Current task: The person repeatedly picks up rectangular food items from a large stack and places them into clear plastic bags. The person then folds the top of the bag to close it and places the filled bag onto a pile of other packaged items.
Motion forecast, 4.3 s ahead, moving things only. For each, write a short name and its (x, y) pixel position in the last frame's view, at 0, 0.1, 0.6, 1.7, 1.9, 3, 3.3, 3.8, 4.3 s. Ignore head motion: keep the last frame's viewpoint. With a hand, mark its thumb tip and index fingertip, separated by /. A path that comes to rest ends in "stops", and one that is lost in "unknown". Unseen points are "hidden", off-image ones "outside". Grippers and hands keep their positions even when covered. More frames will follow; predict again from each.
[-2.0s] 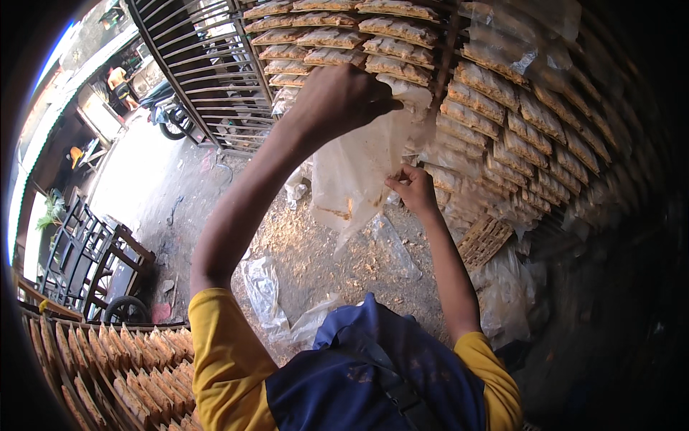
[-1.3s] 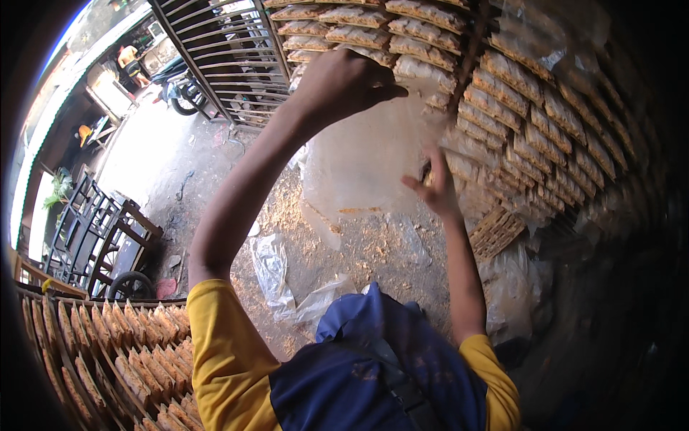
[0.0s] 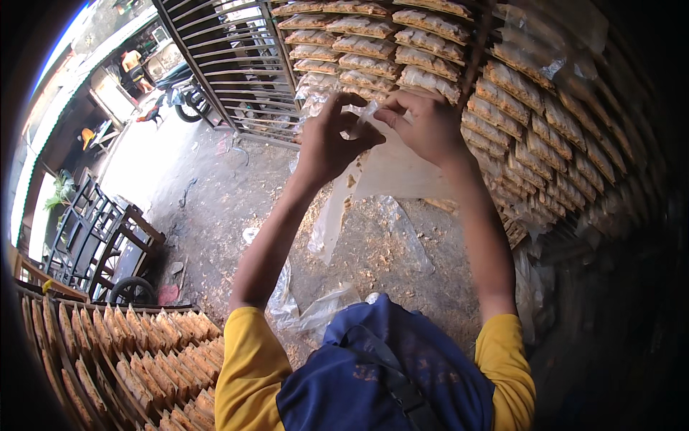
translucent plastic sheet with torn strip: (382, 170) (375, 164) (384, 149) (432, 138) (435, 140) (373, 174) (356, 173) (376, 160) (396, 152)
left hand: (375, 137)/(358, 103) (369, 136)/(355, 106) (361, 146)/(360, 146) (383, 150)/(372, 136) (377, 147)/(369, 144) (381, 142)/(388, 137) (361, 144)/(359, 138) (362, 147)/(354, 138) (363, 148)/(359, 152)
right hand: (373, 119)/(387, 111) (373, 107)/(384, 103) (381, 76)/(391, 75) (427, 23)/(436, 29) (449, 17)/(459, 23) (392, 142)/(393, 124) (377, 138)/(376, 132) (401, 108)/(394, 103) (436, 103)/(433, 101)

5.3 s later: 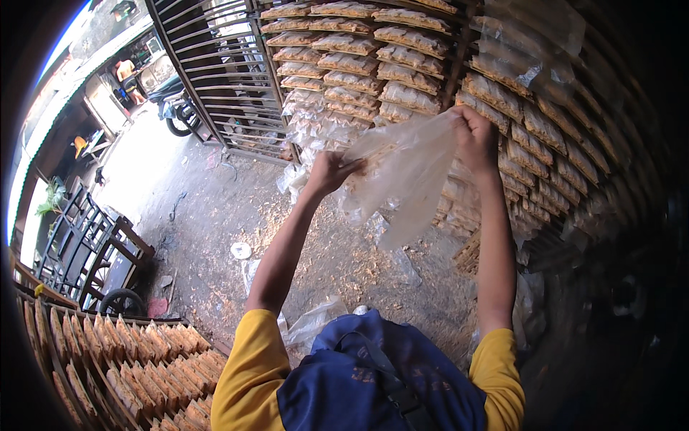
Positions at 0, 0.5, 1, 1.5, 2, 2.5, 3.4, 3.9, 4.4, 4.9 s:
translucent plastic sheet with torn strip: (404, 170) (414, 177) (408, 193) (396, 203) (379, 235) (382, 238) (473, 311) (520, 344) (518, 314) (518, 314)
left hand: (363, 165)/(358, 163) (380, 173)/(370, 168) (385, 177)/(369, 127) (381, 187)/(385, 173) (406, 208)/(409, 203) (429, 206)/(428, 204) (530, 280)/(536, 272) (442, 278)/(437, 270) (531, 244)/(525, 245) (587, 205)/(586, 216)
right hand: (450, 114)/(446, 115) (448, 98)/(441, 98) (457, 128)/(448, 131) (457, 172)/(453, 168) (412, 213)/(418, 200) (438, 257)/(465, 235) (525, 304)/(523, 304) (569, 339)/(570, 337) (571, 291)/(568, 292) (608, 243)/(602, 245)

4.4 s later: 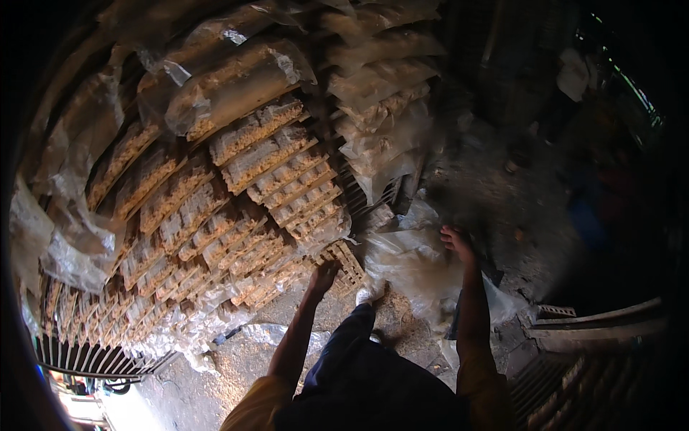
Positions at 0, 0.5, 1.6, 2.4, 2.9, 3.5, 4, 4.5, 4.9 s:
translucent plastic sheet: (385, 140) (385, 140) (390, 147) (424, 225) (317, 296) (259, 350) (226, 376) (205, 405) (200, 415)
left hand: (338, 264)/(339, 265) (351, 149)/(368, 154) (357, 166)/(357, 172) (370, 313)/(372, 290) (277, 334)/(240, 315) (230, 347)/(226, 341) (175, 388)/(166, 383) outside/(160, 425) outside
right hand: (445, 227)/(443, 226) (432, 134)/(430, 138) (437, 130)/(429, 127) (550, 267)/(547, 244) (423, 275)/(406, 269) (249, 363)/(212, 312) (242, 347)/(236, 334) (221, 388)/(216, 353) (198, 397)/(200, 393)

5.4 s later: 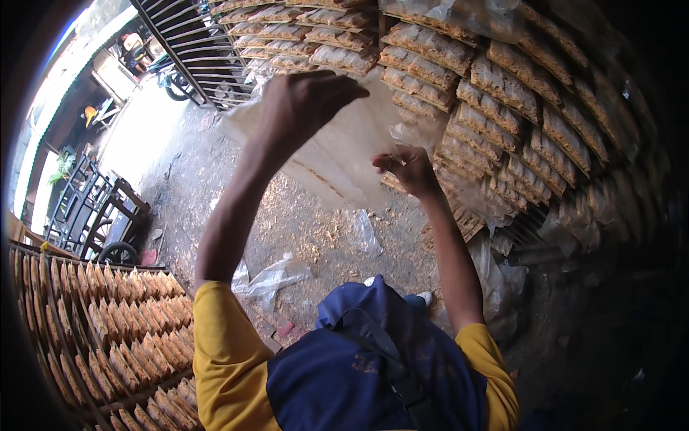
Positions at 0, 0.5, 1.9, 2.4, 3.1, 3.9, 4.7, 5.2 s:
translucent plastic sheet: (334, 151) (332, 95) (328, 152) (375, 123) (413, 146) (468, 269) (525, 286) (567, 280)
left hand: (357, 96)/(359, 92) outside (348, 106)/(337, 78) (322, 133)/(318, 132) (273, 214)/(260, 204) (343, 261)/(343, 262) (560, 210)/(552, 209) (563, 194)/(566, 191)
right hand: (375, 161)/(373, 162) (366, 179)/(367, 176) (355, 79)/(349, 71) (393, 41)/(395, 36) (493, 55)/(492, 53) (507, 304)/(507, 303) (567, 314)/(569, 315) (618, 231)/(612, 230)

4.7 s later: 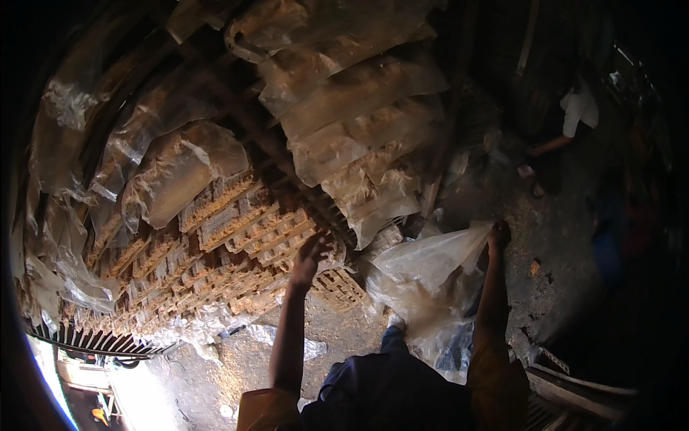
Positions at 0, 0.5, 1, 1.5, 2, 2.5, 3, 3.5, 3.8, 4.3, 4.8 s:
translucent plastic sheet with crumbs: (353, 145) (353, 145) (359, 150) (371, 164) (391, 227) (335, 335) (252, 393) (203, 422) (203, 422) (208, 421) (221, 420)
left hand: (320, 240)/(326, 233) (324, 201)/(324, 193) (318, 190)/(323, 191) (320, 204)/(327, 202) (336, 314)/(339, 315) (289, 377)/(297, 375) (203, 392)/(201, 383) (181, 406)/(169, 395) (180, 415)/(172, 410) (167, 420)/(160, 414) (198, 409)/(189, 396)
right hand: (493, 221)/(497, 217) (414, 132)/(415, 133) (423, 133)/(419, 131) (442, 139)/(433, 135) (485, 260)/(474, 244) (428, 365)/(419, 346) (284, 356)/(276, 352) (222, 401)/(213, 370) (205, 402)/(184, 355) (211, 400)/(206, 378) (199, 401)/(197, 384)

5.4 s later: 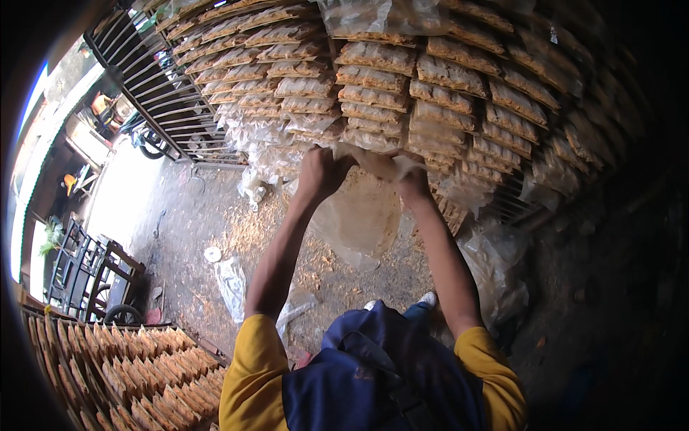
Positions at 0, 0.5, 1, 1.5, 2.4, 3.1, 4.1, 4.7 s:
translucent plastic sheet with crumbs: (357, 205) (331, 191) (329, 178) (327, 172) (337, 168) (310, 155) (366, 140) (348, 157)
left hand: (351, 157)/(348, 159) (328, 147)/(314, 154) (313, 141)/(311, 131) (360, 152)/(349, 88) (347, 82)/(351, 82) (329, 56)/(326, 49) (330, 196)/(336, 193) (367, 204)/(360, 194)
right hand: (380, 165)/(378, 162) (375, 178)/(379, 165) (366, 165)/(360, 159) (354, 159)/(348, 157) (384, 177)/(379, 180) (397, 199)/(399, 189) (421, 112)/(422, 109) (359, 198)/(351, 180)

